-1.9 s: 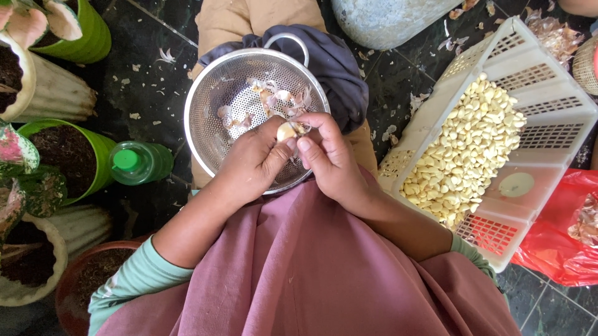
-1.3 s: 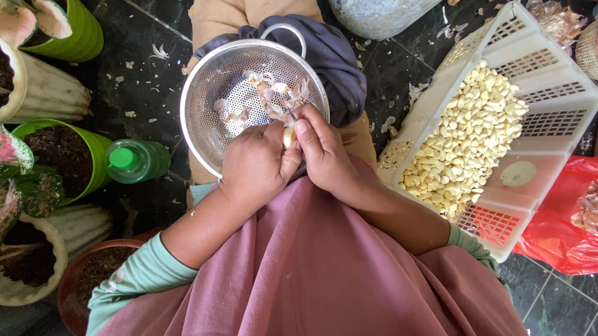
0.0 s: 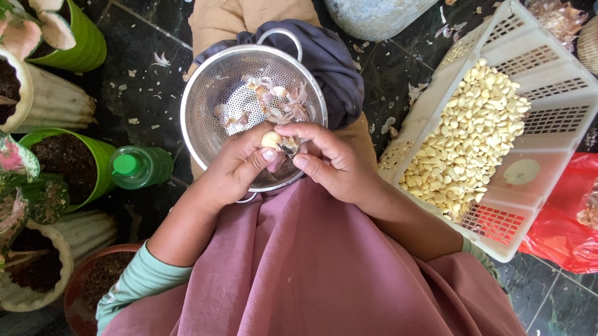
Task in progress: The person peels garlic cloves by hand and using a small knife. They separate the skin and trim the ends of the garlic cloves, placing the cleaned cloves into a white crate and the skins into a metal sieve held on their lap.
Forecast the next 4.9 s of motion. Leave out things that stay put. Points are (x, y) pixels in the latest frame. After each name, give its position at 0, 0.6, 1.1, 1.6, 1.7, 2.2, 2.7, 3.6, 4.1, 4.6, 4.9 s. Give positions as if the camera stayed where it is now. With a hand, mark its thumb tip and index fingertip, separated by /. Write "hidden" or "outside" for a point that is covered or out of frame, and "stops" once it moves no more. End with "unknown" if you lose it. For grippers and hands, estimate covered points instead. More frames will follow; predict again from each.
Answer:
small knife with purple handle: (292, 152) hidden hidden (279, 159) (277, 154) (284, 151) (292, 148) hidden hidden hidden (310, 133)
plump garlic clove: (272, 141) (280, 122) (254, 123) (261, 138) (260, 139) (265, 133) (267, 138) (275, 135) (261, 132) (268, 139) (251, 129)
slim garlic clove: hidden hidden hidden hidden hidden hidden (275, 132) (292, 132) (295, 131) (313, 123) (306, 122)
left hand: (274, 146)/(285, 151) (275, 133)/(276, 110) (262, 135)/(264, 104) (274, 159)/(257, 123) (274, 155)/(253, 124) (268, 143)/(266, 115) (282, 153)/(271, 124) (289, 147)/(280, 116) (285, 136)/(274, 103) (271, 138)/(265, 102) (255, 132)/(253, 95)
right hand: (294, 155)/(282, 124) (302, 138)/(291, 114) (308, 127)/(299, 89) (291, 159)/(279, 122) (292, 155)/(280, 122) (314, 135)/(301, 106) (298, 156)/(286, 122) (301, 142)/(294, 123) (301, 140)/(291, 121) (315, 131)/(308, 111) (311, 137)/(298, 125)

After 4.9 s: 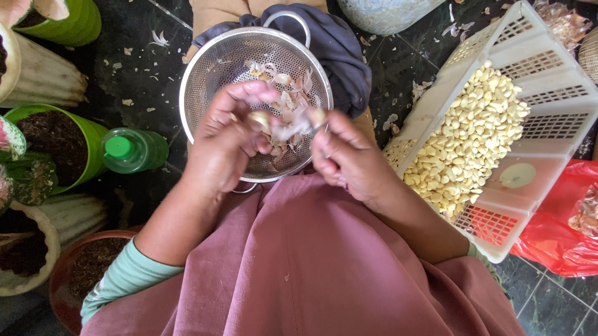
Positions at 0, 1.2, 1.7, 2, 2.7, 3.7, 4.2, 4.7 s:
small knife with purple handle: (320, 129) (286, 145) (297, 141) (301, 132) (309, 112) (293, 133) (294, 125) (289, 139)
plump garlic clove: (259, 121) (270, 146) (274, 151) hidden hidden hidden (255, 137) (264, 144)
slim garlic clove: (316, 118) (277, 119) (285, 128) (286, 127) (279, 121) (275, 120) (264, 113) (281, 135)
left hand: (262, 125)/(262, 86) (274, 124)/(282, 103) (289, 134)/(285, 115) (287, 134)/(284, 115) (283, 130)/(286, 107) (277, 123)/(276, 113) (253, 106)/(266, 97) (271, 124)/(272, 117)
right hand: (320, 133)/(307, 120) (294, 152)/(282, 121) (303, 146)/(292, 115) (310, 141)/(297, 124) (319, 127)/(308, 102) (302, 135)/(288, 120) (301, 132)/(296, 116) (293, 142)/(285, 112)

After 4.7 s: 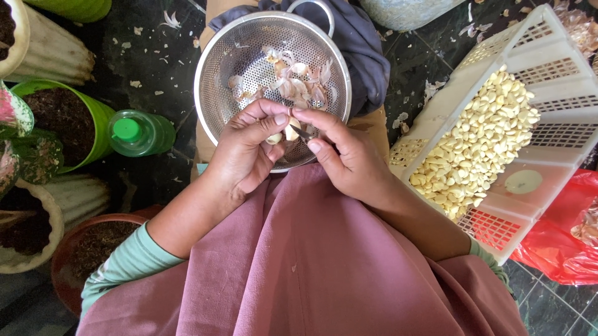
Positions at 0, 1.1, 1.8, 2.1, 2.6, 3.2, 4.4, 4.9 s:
small knife with purple handle: (303, 134) (376, 103) (343, 147) (464, 174) (506, 128) hidden hidden (353, 125)
plump garlic clove: (274, 138) (273, 138) (343, 133) (483, 157) hidden hidden hidden hidden
slim garlic clove: (292, 130) (289, 123) (443, 144) (500, 152) hidden hidden hidden hidden
partial garlic bulb with stem: hidden hidden hidden (288, 133) (288, 133) (283, 111) (312, 144) (312, 143)
left hand: (282, 117)/(284, 110) (281, 117)/(290, 94) (361, 165)/(377, 106) (297, 117)/(304, 111) (268, 90)/(281, 74) (290, 128)/(287, 96) (315, 150)/(312, 118) (301, 145)/(314, 121)
right hand: (307, 138)/(301, 107) (366, 114)/(364, 81) (354, 99)/(330, 104) (507, 133)/(496, 123) (494, 134)/(480, 124) (370, 127)/(351, 97) (328, 147)/(313, 112) (362, 116)/(324, 103)

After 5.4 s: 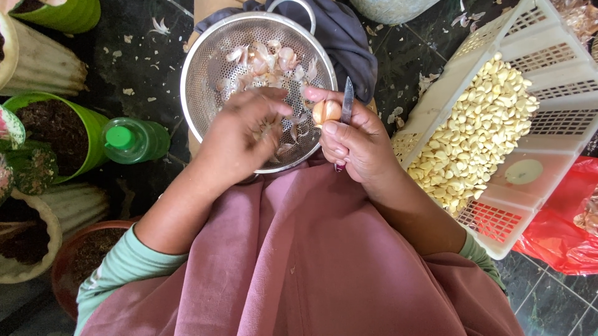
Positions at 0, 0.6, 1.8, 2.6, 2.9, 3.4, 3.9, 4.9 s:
small knife with purple handle: (346, 112) (332, 121) (302, 123) (315, 105) (324, 111) (331, 107) hidden hidden
small orange-skinned garlic clove: (331, 112) (315, 128) (297, 113) (306, 111) (309, 110) (285, 95) (284, 101) (278, 109)
pinkish-brown garlic clove: (320, 113) (301, 125) (268, 119) hidden hidden hidden hidden hidden
left hand: (279, 128)/(292, 111) (307, 126)/(305, 118) (291, 111)/(289, 107) (318, 133)/(317, 132) (303, 110)/(302, 97) (284, 96)/(302, 91) (295, 112)/(291, 89) (286, 110)/(281, 73)
right hand: (326, 127)/(310, 94) (312, 133)/(317, 113) (308, 123)/(298, 92) (324, 109)/(312, 127) (330, 107)/(318, 113) (335, 107)/(322, 110) (310, 127)/(296, 100) (317, 117)/(308, 95)

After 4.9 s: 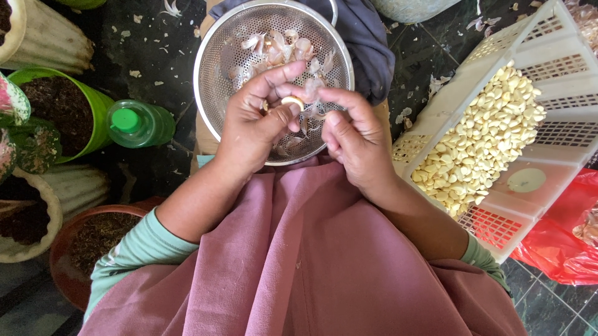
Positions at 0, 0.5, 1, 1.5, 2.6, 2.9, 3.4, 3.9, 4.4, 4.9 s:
small knife with purple handle: hidden hidden hidden hidden (342, 120) (346, 111) (347, 111) (353, 109) (359, 115) hidden
pinkish-brown garlic clove: hidden hidden (280, 103) (315, 115) (332, 124) (332, 128) (335, 134) (339, 133) (341, 126) (312, 107)
left hand: (301, 105)/(299, 66) (290, 90)/(289, 91) (283, 123)/(289, 86) (324, 127)/(326, 100) (341, 133)/(332, 123) (339, 137)/(326, 125) (344, 140)/(334, 130) (344, 140)/(337, 128) (339, 136)/(338, 118) (309, 109)/(315, 95)
right hand: (332, 113)/(324, 90) (323, 118)/(325, 84) (482, 115)/(489, 114) (391, 140)/(377, 100) (352, 125)/(344, 108) (357, 113)/(335, 116) (360, 109)/(334, 126) (362, 108)/(333, 120) (367, 109)/(339, 125) (335, 128)/(328, 89)

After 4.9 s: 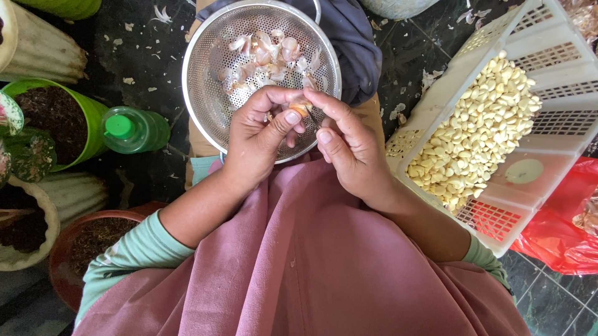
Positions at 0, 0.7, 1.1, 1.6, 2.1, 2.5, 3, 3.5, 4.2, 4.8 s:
small knife with purple handle: hidden hidden hidden (312, 143) (312, 134) (313, 127) (313, 120) (327, 107) hidden hidden
pinkish-brown garlic clove: (299, 109) (300, 120) (302, 129) (296, 120) (295, 119) (294, 112) (296, 113) (302, 123) (302, 122) (297, 119)
left hand: (296, 111)/(301, 97) (291, 114)/(309, 103) (308, 141)/(315, 110) (294, 128)/(294, 105) (293, 123)/(299, 106) (292, 114)/(300, 93) (291, 115)/(298, 97) (297, 126)/(307, 105) (309, 133)/(301, 111) (297, 122)/(302, 100)
right hand: (322, 129)/(313, 91) (320, 128)/(309, 103) (335, 125)/(331, 85) (314, 144)/(302, 109) (320, 134)/(304, 112) (327, 132)/(322, 90) (323, 129)/(311, 108) (333, 124)/(324, 99) (325, 129)/(313, 105) (329, 123)/(319, 101)

